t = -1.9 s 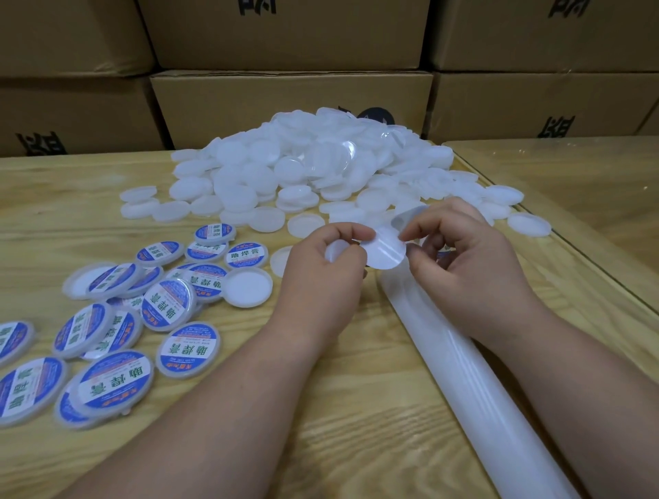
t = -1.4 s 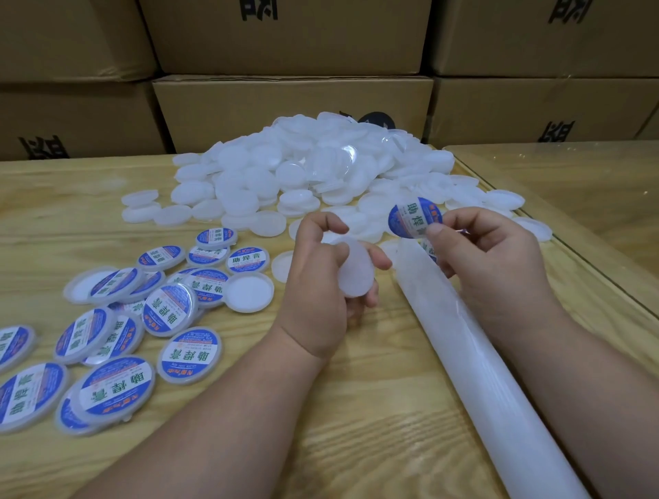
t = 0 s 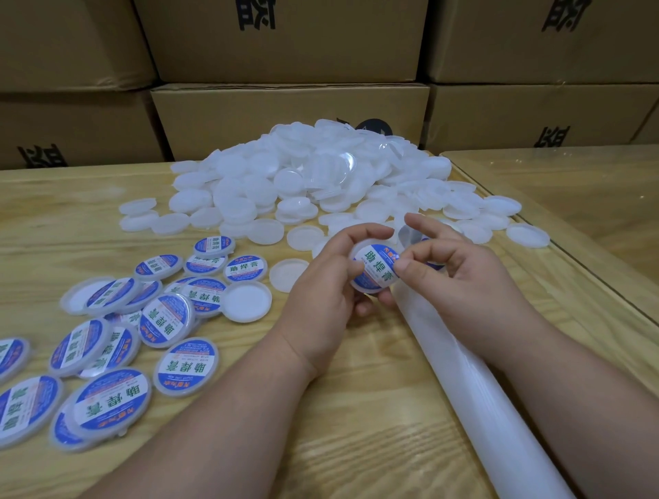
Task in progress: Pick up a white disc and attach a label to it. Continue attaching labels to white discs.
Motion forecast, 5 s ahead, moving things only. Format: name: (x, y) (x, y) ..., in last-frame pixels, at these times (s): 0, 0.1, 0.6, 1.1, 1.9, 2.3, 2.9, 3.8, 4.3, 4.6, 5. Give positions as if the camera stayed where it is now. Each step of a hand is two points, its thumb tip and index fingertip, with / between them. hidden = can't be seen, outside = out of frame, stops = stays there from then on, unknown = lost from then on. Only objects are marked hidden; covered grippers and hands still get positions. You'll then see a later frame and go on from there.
label roll with trailing backing strip: (422, 252) (422, 252) (422, 252) (422, 252) (424, 242) (425, 240) (426, 241) (428, 236) (433, 238) (436, 237) (432, 232)
white plastic disc: (373, 265) (373, 265) (368, 262) (357, 255) (322, 232) (236, 251) (255, 287) stops
round blue printed label: (376, 265) (375, 265) (370, 263) (358, 255) (322, 232) (236, 250) (255, 286) stops
white plastic disc: hidden hidden hidden hidden hidden (329, 252) (329, 252) (355, 261) (359, 273) (353, 265) (351, 270)
left hand: (363, 275)/(395, 240) (366, 274)/(396, 240) (370, 263)/(392, 232) (378, 256)/(371, 217) (360, 227)/(364, 213) (239, 234)/(278, 237) (326, 238)/(319, 217) (368, 274)/(367, 273) (369, 276)/(370, 250) (362, 268)/(372, 259) (372, 275)/(361, 244)
right hand: (388, 261)/(387, 269) (393, 262)/(388, 269) (397, 265)/(384, 267) (394, 276)/(375, 252) (460, 242)/(446, 237) (474, 241)/(453, 227) (467, 239)/(448, 234) (415, 248)/(423, 277) (411, 270)/(423, 286) (413, 269)/(426, 288) (441, 282)/(467, 282)

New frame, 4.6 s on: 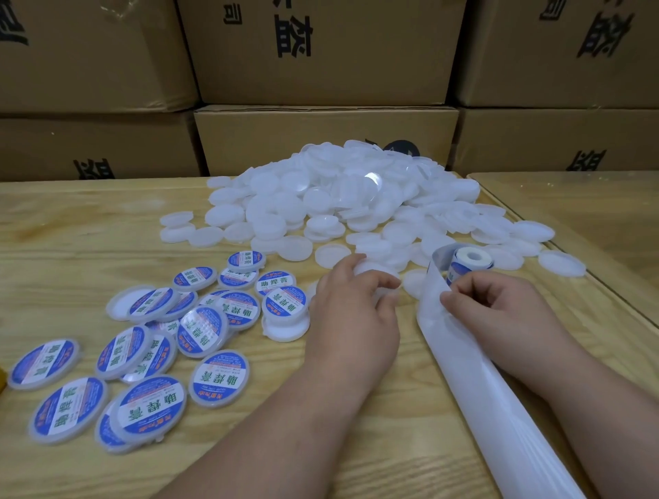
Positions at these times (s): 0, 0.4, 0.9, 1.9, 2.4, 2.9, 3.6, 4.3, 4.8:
label roll with trailing backing strip: (471, 265) (469, 263) (473, 263) (470, 261) (467, 260) (450, 276) (465, 265) stops
white plastic disc: (382, 287) (381, 292) (384, 281) (393, 292) (380, 288) (361, 281) (371, 284) (388, 282) (392, 284)
round blue printed label: hidden hidden (449, 276) (427, 278) (415, 280) (402, 272) (417, 270) (400, 290) (396, 287)
left hand: (391, 291)/(400, 282) (401, 298)/(391, 267) (416, 274)/(387, 243) (424, 294)/(419, 282) (397, 279)/(411, 272) (377, 272)/(396, 261) (398, 264)/(417, 260) (371, 258)/(406, 253) (386, 278)/(416, 258)
right hand: (442, 294)/(455, 314) (472, 310)/(500, 312) (442, 308)/(436, 317) (424, 299)/(419, 289) (448, 316)/(419, 286) (432, 288)/(436, 268) (432, 287)/(434, 282) (424, 287)/(422, 304) (413, 289)/(423, 313)

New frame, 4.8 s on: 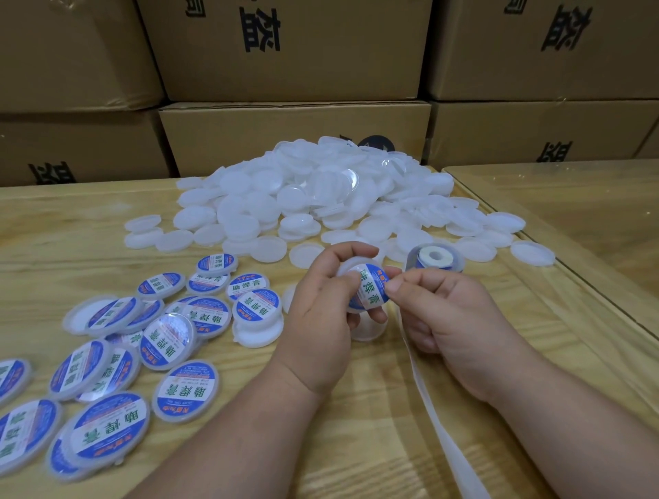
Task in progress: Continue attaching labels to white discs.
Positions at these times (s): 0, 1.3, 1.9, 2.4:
label roll with trailing backing strip: (435, 261) (435, 261) (423, 259) (419, 261)
white plastic disc: (360, 283) (338, 259) (323, 257) (247, 251)
round blue printed label: (367, 286) (340, 260) (326, 257) (246, 250)
left hand: (356, 277)/(384, 256) (362, 248)/(365, 250) (364, 253)/(359, 247) (238, 248)/(299, 226)
right hand: (385, 286)/(393, 311) (420, 275)/(399, 260) (419, 277)/(400, 275) (419, 277)/(403, 279)

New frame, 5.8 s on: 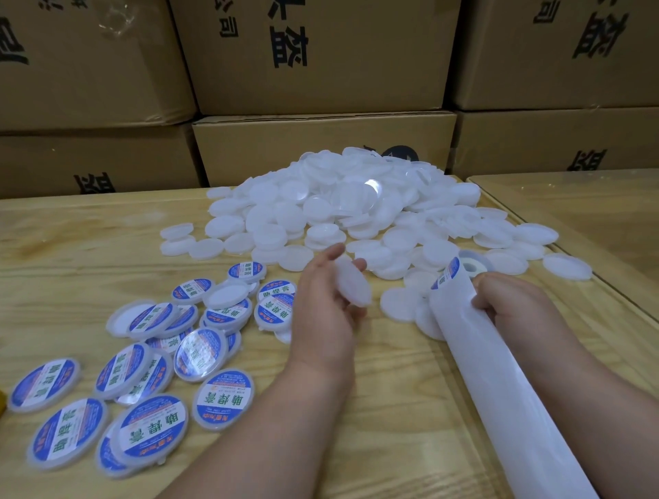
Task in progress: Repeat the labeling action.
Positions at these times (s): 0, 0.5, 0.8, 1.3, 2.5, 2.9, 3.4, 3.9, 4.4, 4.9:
label roll with trailing backing strip: (468, 270) (469, 269) (465, 271) (462, 273) (457, 285) (463, 285) stops
white plastic disc: (352, 281) (381, 295) (401, 303) (389, 297) (369, 292) (366, 292) (374, 300) (389, 297) (394, 296) (394, 294)
round blue printed label: (447, 274) (447, 273) (440, 293) (428, 292) (420, 286) (419, 290) (432, 276) (404, 296) (406, 298) (397, 294)
left hand: (334, 261)/(340, 245) (410, 288)/(414, 265) (445, 308)/(438, 274) (425, 300)/(423, 272) (395, 289)/(415, 282) (394, 284)/(416, 283) (360, 285)/(386, 258) (382, 286)/(422, 271) (416, 273)/(432, 272) (412, 283)/(420, 269)
right hand: (472, 291)/(479, 308) (464, 305)/(496, 314) (444, 308)/(448, 323) (430, 318)/(414, 316) (441, 295)/(439, 276) (438, 295)/(443, 278) (454, 291)/(456, 252) (427, 300)/(435, 261) (423, 298)/(433, 259) (423, 293)/(435, 262)

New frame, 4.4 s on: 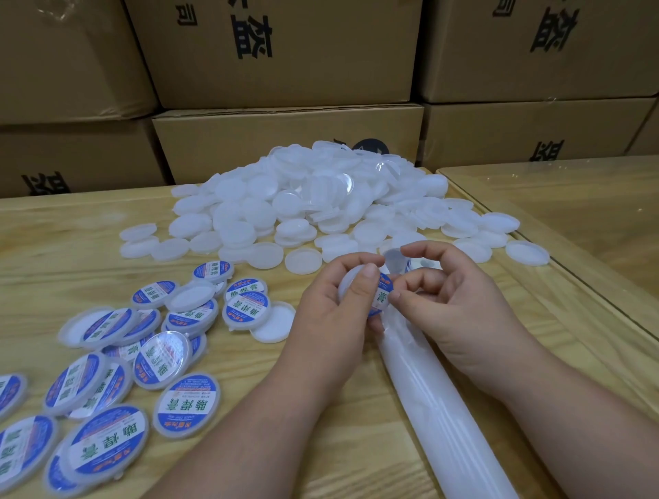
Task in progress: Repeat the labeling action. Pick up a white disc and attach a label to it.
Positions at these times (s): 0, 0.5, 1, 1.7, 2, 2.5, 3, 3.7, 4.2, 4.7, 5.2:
white plastic disc: (360, 289) (361, 287) (347, 281) (339, 272) (322, 263) (244, 266) (237, 393) stops
round blue printed label: (371, 290) (363, 287) (348, 281) (339, 272) (323, 263) (244, 265) hidden hidden hidden hidden hidden
white plastic disc: hidden hidden hidden (365, 296) (365, 296) (365, 296) (365, 296) (374, 321) (362, 316) (361, 325) (356, 305)
left hand: (379, 265)/(394, 263) (377, 275)/(384, 261) (380, 277)/(368, 255) (372, 269)/(371, 266) (302, 239)/(353, 242) (258, 248)/(290, 245) (339, 280)/(335, 249) (386, 312)/(380, 288) (385, 306)/(348, 291) (399, 316)/(350, 280) (381, 303)/(377, 274)
right hand: (389, 289)/(397, 251) (388, 285)/(400, 253) (419, 275)/(414, 256) (428, 271)/(422, 267) (428, 272)/(420, 267) (428, 275)/(418, 266) (384, 289)/(389, 291) (438, 299)/(460, 301) stops

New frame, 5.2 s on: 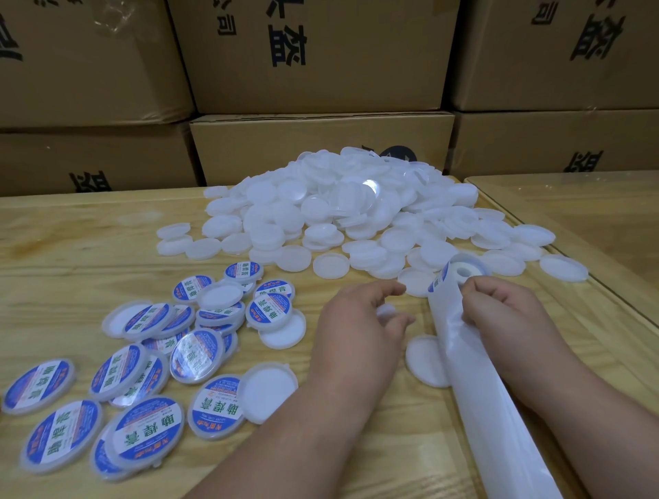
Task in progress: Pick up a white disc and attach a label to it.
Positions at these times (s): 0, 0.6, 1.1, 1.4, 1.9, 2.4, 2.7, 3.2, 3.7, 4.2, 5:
label roll with trailing backing strip: (464, 272) (461, 271) (462, 275) (463, 274) (495, 268) (495, 268) (496, 268) (494, 268) (495, 271) (476, 290) (457, 306)
white plastic disc: (385, 313) (396, 315) (401, 321) (408, 328) (423, 344) (428, 345) (404, 317) (394, 312) (373, 301) (361, 295) (367, 307)
round blue printed label: (440, 277) (432, 277) hidden hidden hidden hidden (442, 291) (430, 294) (417, 292) (407, 284) (431, 275)
left hand: (411, 312)/(407, 282) (429, 305)/(424, 279) (443, 314)/(433, 278) (440, 324)/(448, 298) (455, 341)/(475, 323) (489, 361)/(475, 306) (449, 317)/(435, 287) (434, 305)/(427, 285) (392, 289)/(409, 285) (381, 285)/(403, 273) (353, 288)/(371, 260)
right hand: (470, 315)/(494, 318) (452, 323)/(461, 330) (448, 288)/(424, 316) (465, 278)/(436, 284) (479, 284)/(464, 282) (445, 285)/(445, 310) (445, 292)/(439, 312) (432, 306)/(426, 302) (449, 316)/(437, 288) (449, 299)/(445, 270) (445, 283)/(459, 253)

